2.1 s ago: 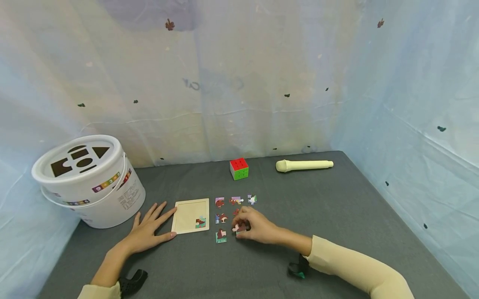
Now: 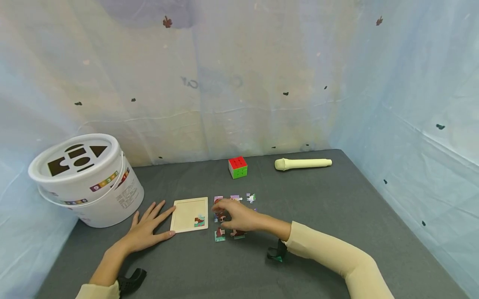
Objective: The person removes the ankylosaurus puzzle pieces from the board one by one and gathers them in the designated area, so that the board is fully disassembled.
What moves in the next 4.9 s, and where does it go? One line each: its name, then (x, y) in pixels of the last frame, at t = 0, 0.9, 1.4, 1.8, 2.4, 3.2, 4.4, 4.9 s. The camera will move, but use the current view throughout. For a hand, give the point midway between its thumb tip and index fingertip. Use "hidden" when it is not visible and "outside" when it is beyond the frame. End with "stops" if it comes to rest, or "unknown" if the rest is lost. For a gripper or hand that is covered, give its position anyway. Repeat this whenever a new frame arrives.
teal and reddish-brown puzzle corner piece: (199, 221) (199, 221) (199, 221) (199, 220) (199, 220) (225, 217) (257, 228) (258, 230)
right hand: (213, 219) (193, 219) (192, 220) (191, 222) (191, 225) (215, 223) (251, 233) (251, 235)

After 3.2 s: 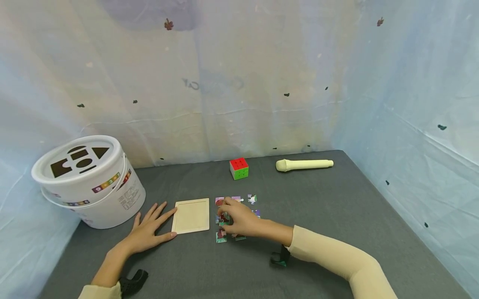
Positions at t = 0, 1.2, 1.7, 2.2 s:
teal and reddish-brown puzzle corner piece: (226, 218) (258, 229) (259, 231) hidden
right hand: (217, 224) (252, 234) (252, 236) unknown

